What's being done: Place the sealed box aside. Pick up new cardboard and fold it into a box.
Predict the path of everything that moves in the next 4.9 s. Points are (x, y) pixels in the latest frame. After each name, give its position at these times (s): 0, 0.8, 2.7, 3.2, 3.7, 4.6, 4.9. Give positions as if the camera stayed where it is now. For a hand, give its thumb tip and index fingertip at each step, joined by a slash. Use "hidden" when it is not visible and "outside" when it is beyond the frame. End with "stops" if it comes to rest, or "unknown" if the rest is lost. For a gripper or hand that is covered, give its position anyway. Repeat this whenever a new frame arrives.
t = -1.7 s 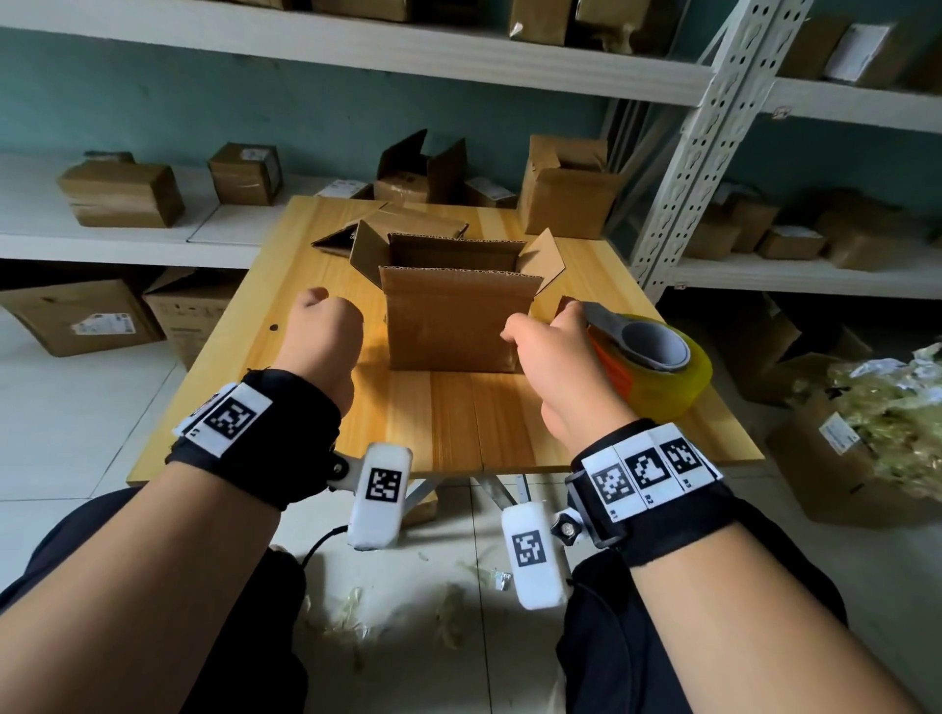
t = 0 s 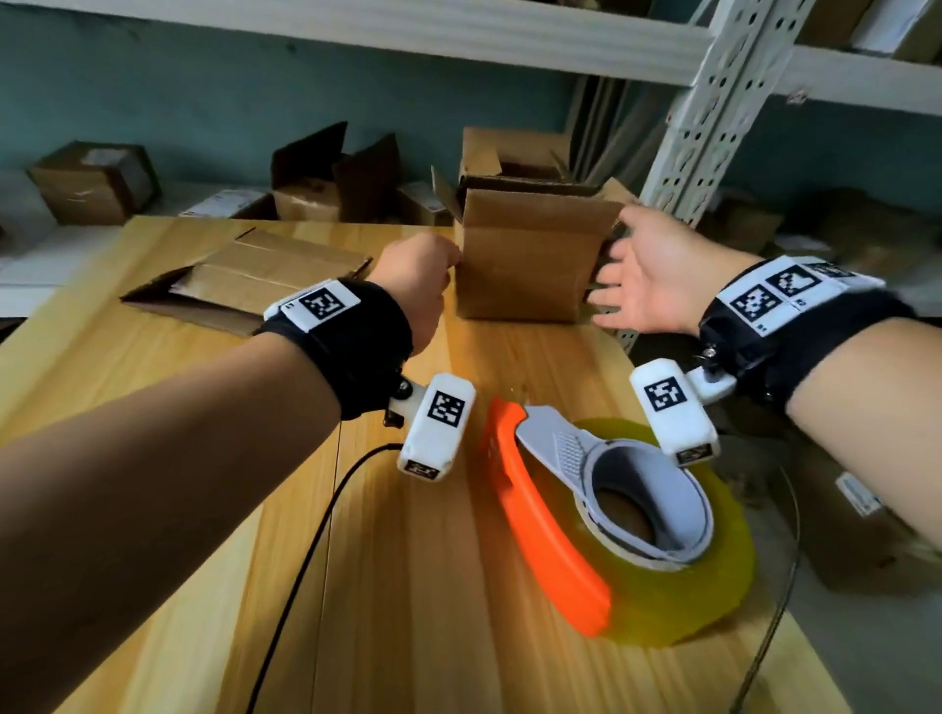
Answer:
open brown cardboard box: (527, 253) (509, 265) stops
foldable brown cardboard carton: (247, 278) (247, 278) (247, 278) (179, 300) (211, 345) (172, 533) (167, 523)
left hand: (450, 262)/(453, 258) (174, 221)/(237, 239) (21, 296)/(90, 298) (37, 310)/(98, 307) (14, 356)/(90, 343) (114, 424)/(110, 475) (134, 433)/(153, 410)
right hand: (614, 208)/(598, 255) (452, 166)/(478, 187) (345, 276)/(355, 289) (266, 280)/(270, 288) (330, 325)/(324, 342) (397, 462)/(401, 431) (360, 423)/(402, 369)

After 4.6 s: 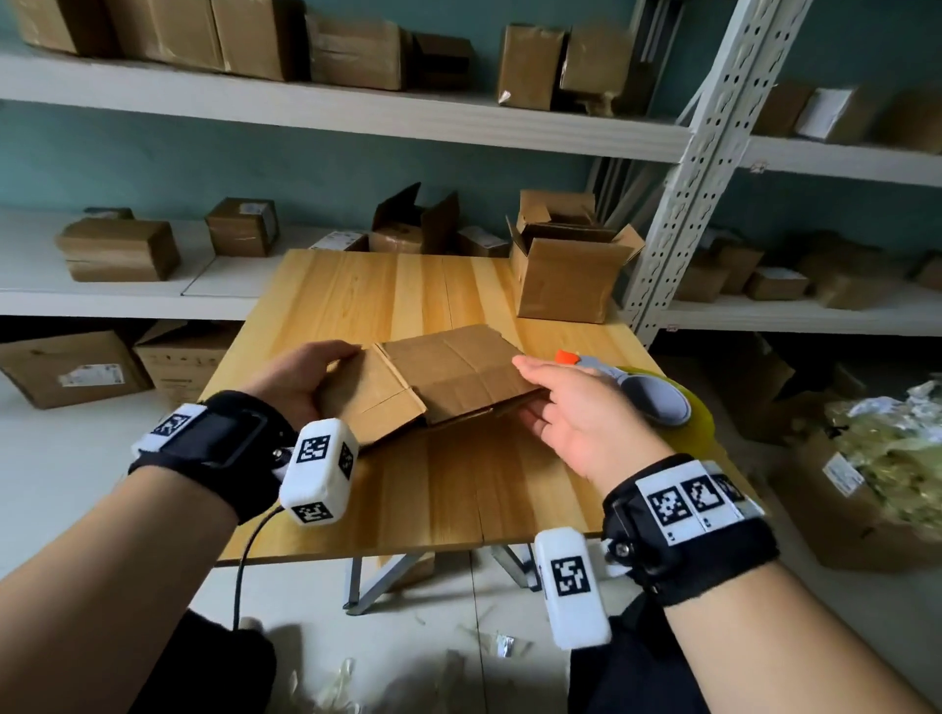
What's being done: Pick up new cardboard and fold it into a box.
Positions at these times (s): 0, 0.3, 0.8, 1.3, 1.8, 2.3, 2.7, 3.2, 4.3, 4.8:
foldable brown cardboard carton: (430, 380) (421, 377) (442, 329) (430, 332) (422, 314) (415, 323) (435, 335) (432, 339) (436, 311) (419, 327)
left hand: (366, 349)/(367, 373) (394, 345)/(379, 345) (323, 348)/(345, 299) (362, 324)/(383, 292) (336, 340)/(355, 334) (360, 349)/(380, 280) (369, 358)/(401, 302) (365, 366)/(394, 332) (323, 249)/(373, 254) (346, 261)/(399, 280)
right hand: (515, 369)/(515, 356) (495, 349)/(510, 327) (531, 330)/(539, 316) (524, 340)/(523, 326) (558, 333)/(535, 302) (472, 370)/(510, 301) (466, 359)/(535, 285) (455, 365)/(522, 296) (536, 282)/(540, 282) (566, 268)/(534, 279)

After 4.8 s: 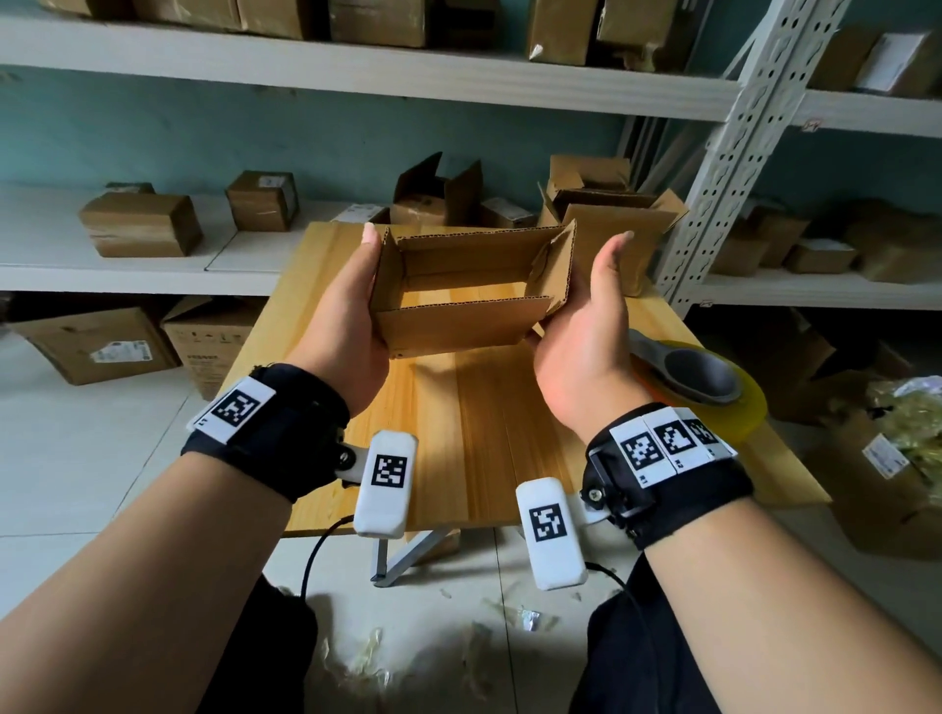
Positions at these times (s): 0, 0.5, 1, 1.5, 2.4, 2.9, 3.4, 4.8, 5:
foldable brown cardboard carton: (469, 287) (452, 291) (479, 291) (447, 294) (455, 276) (504, 294) (485, 303) (494, 309) (495, 309)
left hand: (379, 224)/(433, 245) (360, 249)/(383, 254) (416, 226)/(444, 254) (383, 224)/(404, 254) (366, 210)/(406, 255) (427, 249)/(464, 282) (410, 241)/(439, 283) (452, 279)/(455, 295) (452, 275)/(455, 289)
right hand: (617, 229)/(574, 245) (551, 263)/(506, 255) (593, 234)/(570, 240) (483, 320)/(483, 292) (560, 231)/(522, 239) (584, 255)/(560, 260) (545, 275)/(528, 281) (540, 304)/(550, 283) (537, 304)/(549, 297)

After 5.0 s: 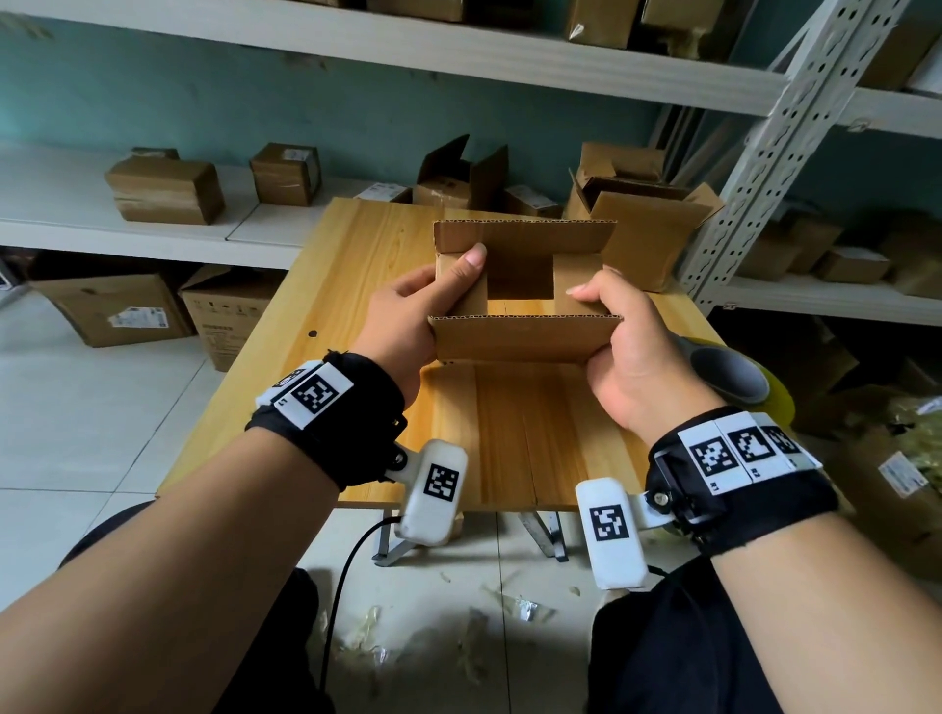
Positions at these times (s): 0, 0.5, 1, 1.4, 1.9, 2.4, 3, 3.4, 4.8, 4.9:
foldable brown cardboard carton: (523, 291) (517, 319) (521, 350) (521, 356) (527, 364) (516, 361) (504, 368) (514, 367) (500, 368) (496, 364)
left hand: (482, 252)/(482, 269) (459, 272)/(462, 263) (447, 305)/(481, 278) (448, 293)/(490, 286) (531, 315)/(500, 292) (498, 297)/(504, 297) (475, 284)/(467, 271) (507, 299)/(493, 282) (492, 336)/(474, 307) (483, 352)/(468, 304)
right hand: (566, 289)/(580, 283) (575, 284)/(562, 300) (638, 233)/(563, 258) (622, 250)/(574, 283) (619, 248)/(571, 289) (540, 299)/(534, 292) (538, 305)/(531, 312) (537, 289)/(547, 298) (507, 325)/(508, 304) (499, 334)/(505, 304)

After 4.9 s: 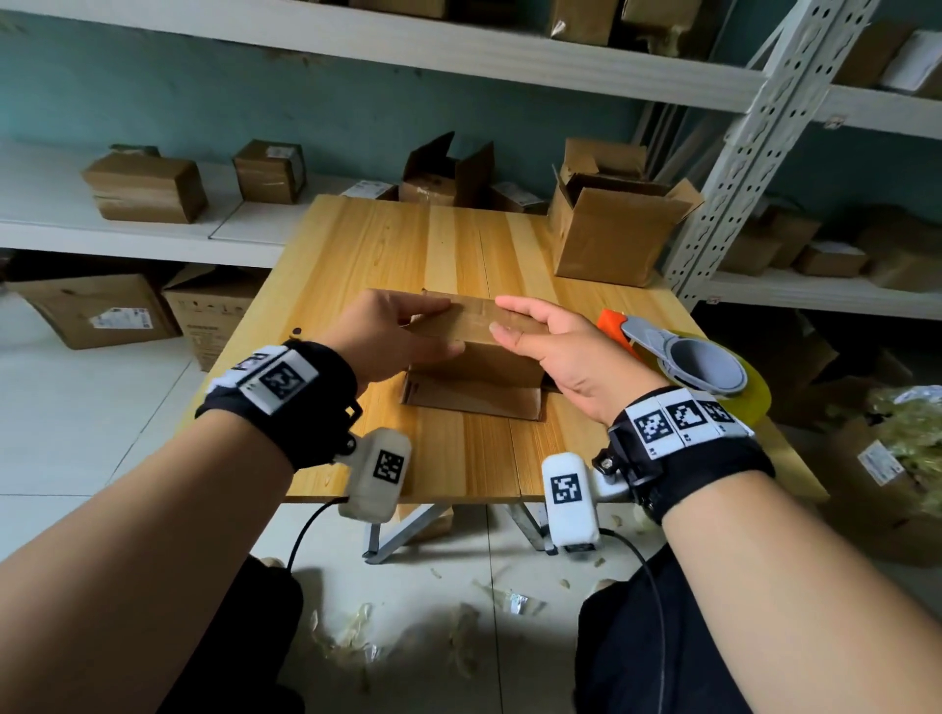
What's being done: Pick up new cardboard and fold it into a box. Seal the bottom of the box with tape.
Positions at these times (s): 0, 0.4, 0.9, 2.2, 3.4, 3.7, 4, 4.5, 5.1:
foldable brown cardboard carton: (474, 356) (494, 328) (508, 300) stops
orange tape dispenser with yellowish roll: (696, 368) (696, 368) (696, 368) (599, 352) (552, 349) (548, 359) (557, 370) (612, 396) (609, 416)
left hand: (467, 347)/(452, 300) (452, 303)/(439, 274) (543, 340)/(537, 321) (523, 269)/(532, 301) (481, 312)/(497, 322) (463, 311)/(474, 329) (471, 315)/(471, 336) (411, 284)/(412, 287) (422, 289)/(412, 297)
right hand: (482, 329)/(489, 300) (515, 287)/(540, 258) (591, 252)/(593, 249) (612, 309)/(597, 292) (553, 323)/(563, 301) (539, 339)/(557, 312) (546, 352)/(562, 325) (610, 371)/(620, 349) (604, 396)/(614, 361)

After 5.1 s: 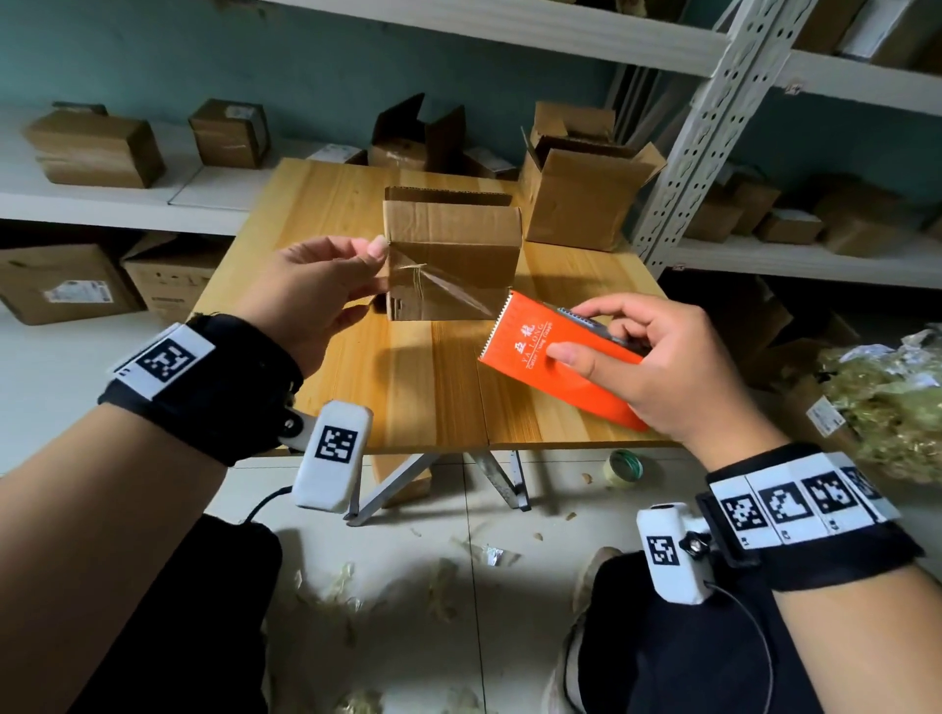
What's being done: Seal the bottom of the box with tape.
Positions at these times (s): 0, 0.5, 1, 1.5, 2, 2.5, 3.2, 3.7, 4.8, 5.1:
orange tape dispenser with yellowish roll: (564, 358) (575, 348) (591, 354) (603, 343) (591, 315) (645, 326) stops
strip of clear tape: (445, 286) (447, 272) (457, 281) (430, 262) (533, 318) (458, 261) (419, 235) (411, 234) (468, 243) (451, 235)
left hand: (389, 246)/(379, 254) (391, 229)/(395, 237) (394, 233)/(396, 240) (394, 217)/(397, 230) (532, 304)/(524, 305) (442, 213)/(444, 221) (407, 216)/(417, 231) (392, 211)/(394, 226) (359, 207)/(376, 191) (374, 193)/(364, 178)
right hand: (561, 342)/(574, 313) (583, 332)/(588, 310) (592, 338)/(599, 319) (593, 331)/(616, 309) (576, 292)/(604, 274) (569, 264)/(565, 256) (460, 298)/(444, 301) (465, 284)/(444, 292) (539, 274)/(548, 276) (526, 260)/(530, 259)

